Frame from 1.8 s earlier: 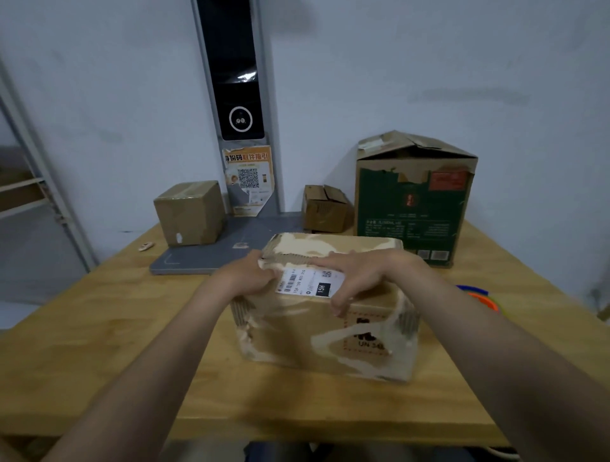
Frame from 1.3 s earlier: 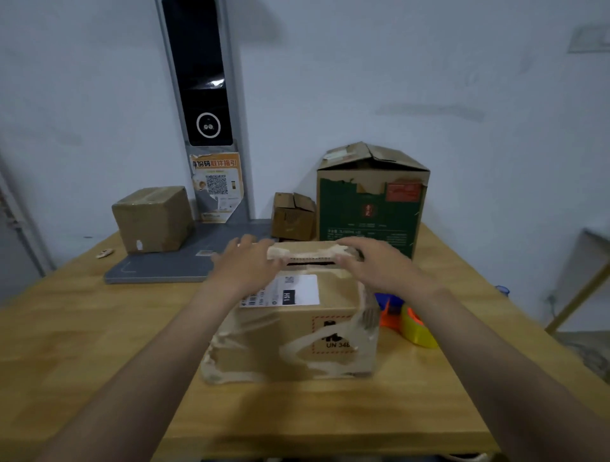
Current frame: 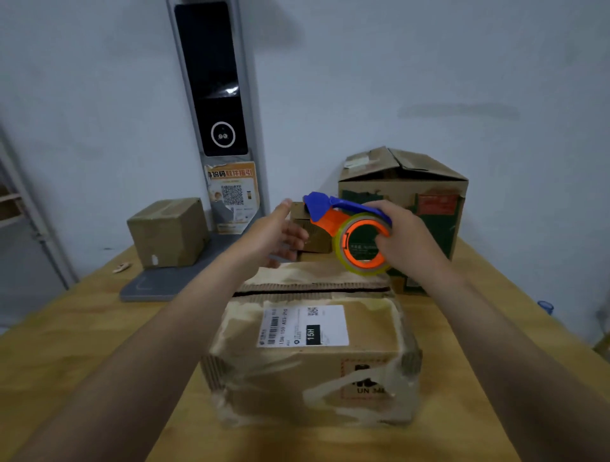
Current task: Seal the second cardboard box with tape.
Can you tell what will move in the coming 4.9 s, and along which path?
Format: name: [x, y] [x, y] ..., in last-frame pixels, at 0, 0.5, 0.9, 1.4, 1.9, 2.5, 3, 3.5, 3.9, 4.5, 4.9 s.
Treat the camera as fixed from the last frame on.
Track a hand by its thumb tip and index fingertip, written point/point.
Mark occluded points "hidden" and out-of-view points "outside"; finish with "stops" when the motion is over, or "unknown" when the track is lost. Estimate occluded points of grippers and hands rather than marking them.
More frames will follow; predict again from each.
blue and orange tape dispenser: [353, 231] [305, 234] [295, 233] [303, 236] [302, 232] [303, 253] [350, 265] [336, 268] [315, 280] [306, 283] [296, 280]
left hand: [290, 201]/[304, 241] [268, 219]/[264, 234] [267, 221]/[264, 239] [269, 225]/[261, 232] [270, 220]/[276, 243] [255, 236]/[241, 251] [230, 254]/[212, 274] [228, 262]/[208, 279] [217, 282]/[198, 300] [216, 294]/[200, 313] [209, 289]/[192, 308]
right hand: [377, 236]/[360, 207] [342, 235]/[333, 202] [334, 235]/[329, 202] [338, 231]/[337, 202] [338, 226]/[338, 197] [345, 245]/[338, 207] [395, 259]/[376, 218] [374, 259]/[358, 223] [357, 271]/[336, 234] [350, 275]/[330, 236] [343, 272]/[323, 234]

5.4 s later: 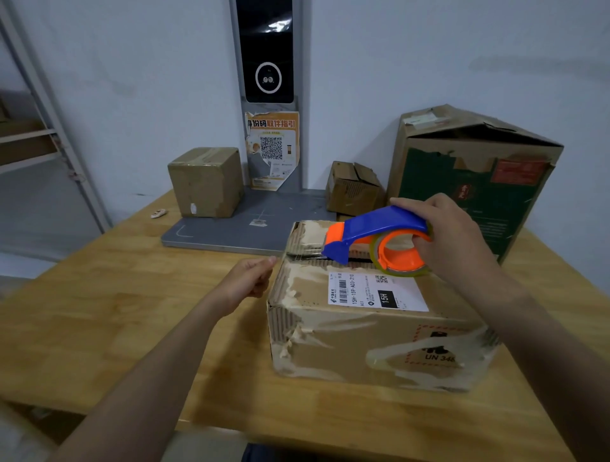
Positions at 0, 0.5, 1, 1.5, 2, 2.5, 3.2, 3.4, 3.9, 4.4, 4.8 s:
worn brown cardboard box with white shipping label: [379, 305] [379, 305] [392, 311] [396, 312] [384, 305] [385, 310] [392, 316] [373, 317] [318, 301] [319, 301] [297, 301]
blue and orange tape dispenser: [383, 240] [388, 242] [391, 244] [392, 242] [375, 236] [387, 239] [456, 248] [431, 246] [371, 241] [369, 241] [356, 240]
left hand: [278, 255]/[273, 281] [275, 276]/[266, 304] [308, 265]/[311, 281] [337, 272]/[314, 240] [333, 268]/[306, 238] [338, 266]/[309, 239] [345, 273]/[315, 243] [329, 272]/[297, 241] [293, 262]/[269, 238] [300, 265]/[279, 241] [283, 253]/[248, 239]
right hand: [411, 237]/[398, 193] [416, 238]/[402, 195] [417, 239]/[406, 198] [419, 240]/[405, 196] [393, 228]/[375, 188] [411, 231]/[391, 193] [491, 243]/[461, 203] [460, 239]/[435, 201] [385, 234]/[371, 196] [388, 236]/[373, 195] [382, 235]/[362, 196]

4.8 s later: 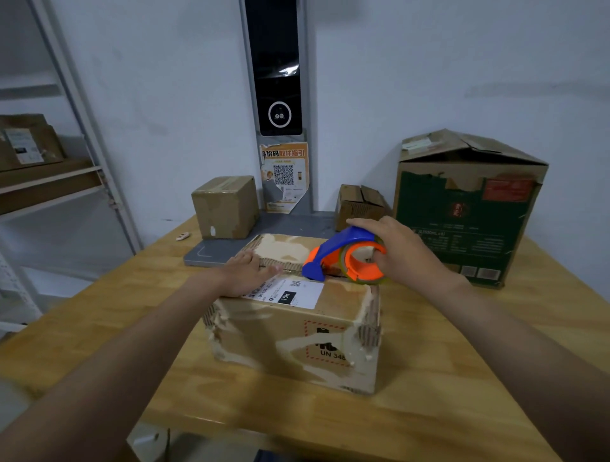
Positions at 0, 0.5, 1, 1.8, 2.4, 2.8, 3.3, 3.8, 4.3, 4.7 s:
blue and orange tape dispenser: [347, 255] [350, 255] [406, 254] [415, 264] [390, 264] [394, 266] [433, 279] [423, 295] [427, 297] [437, 303]
left hand: [283, 267]/[255, 257] [282, 267]/[254, 255] [270, 270]/[253, 260] [347, 283]/[348, 269] [280, 255]/[256, 255] [267, 254]/[259, 251] [283, 254]/[253, 252] [286, 266]/[266, 257] [370, 293]/[361, 261] [364, 288]/[359, 258]
right hand: [370, 250]/[350, 216] [370, 250]/[354, 214] [442, 250]/[408, 217] [442, 263]/[415, 226] [420, 263]/[398, 224] [428, 268]/[405, 228] [470, 286]/[444, 243] [456, 297]/[432, 258] [461, 300]/[437, 259] [466, 313]/[449, 267]

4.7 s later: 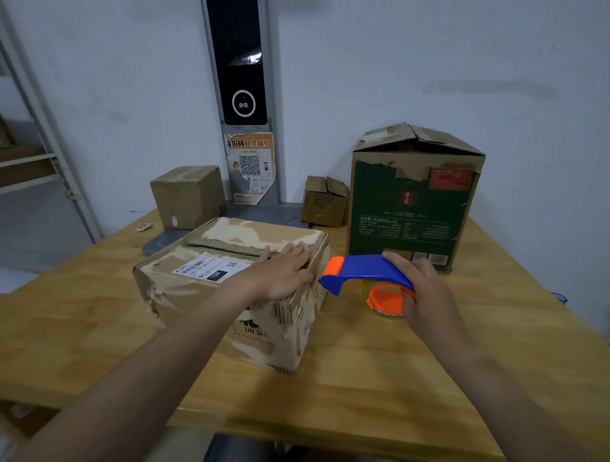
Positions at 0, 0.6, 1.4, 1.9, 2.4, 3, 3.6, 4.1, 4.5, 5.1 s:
worn brown cardboard box with white shipping label: [234, 288] [243, 288] [242, 287] [240, 286] [246, 287] [315, 321] [305, 304] [304, 302] [308, 296] [315, 304]
blue and orange tape dispenser: [375, 282] [404, 290] [395, 322] [393, 322] [445, 322] [464, 316] stops
left hand: [310, 270]/[309, 243] [311, 270]/[310, 246] [309, 270]/[311, 249] [308, 277]/[304, 265] [312, 279]/[312, 260] [299, 331]/[334, 303] [306, 316]/[309, 270] [285, 276]/[291, 259] [291, 251]/[286, 234] [303, 228]/[292, 213]
right hand: [405, 292]/[389, 249] [435, 300]/[417, 255] [424, 324]/[412, 302] [383, 337]/[392, 292] [433, 335]/[451, 297] [331, 279]/[321, 255] [296, 315]/[302, 266] [301, 295]/[298, 272] [298, 263]/[299, 244] [301, 232]/[306, 215]

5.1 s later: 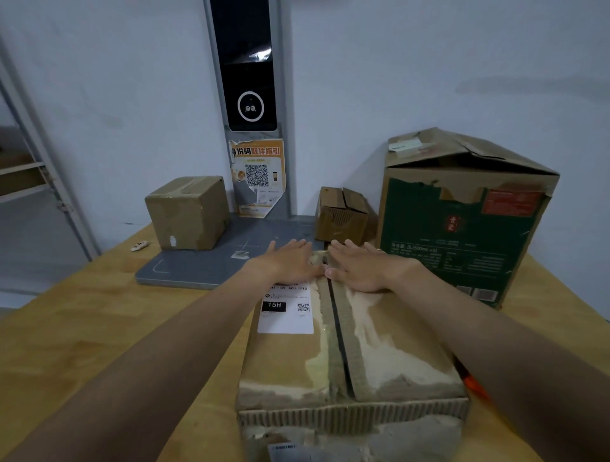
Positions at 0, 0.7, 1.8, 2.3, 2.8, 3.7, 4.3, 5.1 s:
worn brown cardboard box with white shipping label: [345, 367] [341, 355] [363, 358] [367, 364] [410, 363] [391, 346] stops
blue and orange tape dispenser: [475, 386] [475, 386] [475, 386] [516, 347] [485, 270] [436, 256] [497, 302] [433, 318]
left hand: [327, 264]/[310, 241] [312, 295]/[299, 273] [371, 396]/[365, 313] [371, 408]/[367, 331] [412, 401]/[404, 322] [365, 250]/[359, 265] [307, 294]/[287, 331] [279, 317]/[275, 349]
right hand: [325, 270]/[329, 245] [366, 291]/[378, 264] [539, 380]/[529, 353] [596, 391]/[602, 373] [577, 315]/[584, 277] [493, 273]/[495, 233] [601, 355]/[574, 279] [498, 354]/[474, 296]

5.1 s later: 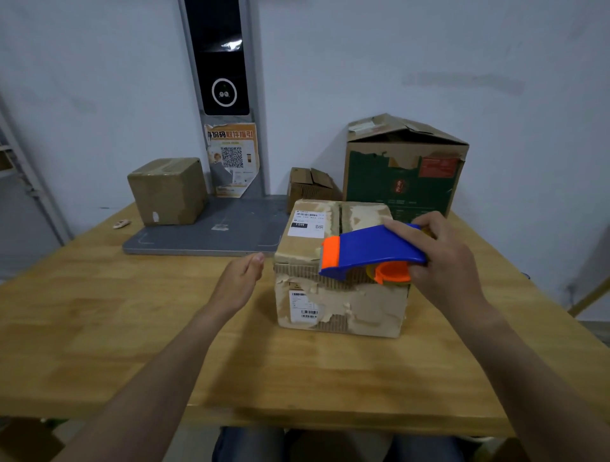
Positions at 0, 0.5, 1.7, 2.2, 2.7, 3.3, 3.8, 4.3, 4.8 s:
blue and orange tape dispenser: [376, 253] [370, 253] [371, 252] [380, 253] [424, 255] [422, 263] [424, 265] [438, 263] [472, 267]
left hand: [259, 254]/[257, 276] [269, 257]/[274, 270] [326, 293]/[310, 234] [314, 293]/[304, 233] [308, 289]/[300, 232] [349, 307]/[344, 236] [371, 306]/[363, 240] [378, 300]/[365, 239] [377, 300]/[363, 239]
right hand: [408, 258]/[390, 217] [404, 252]/[382, 213] [404, 254]/[381, 207] [412, 255]/[390, 212] [456, 266]/[436, 220] [455, 275]/[441, 229] [457, 277]/[443, 231] [470, 272]/[454, 227] [507, 277]/[490, 234]

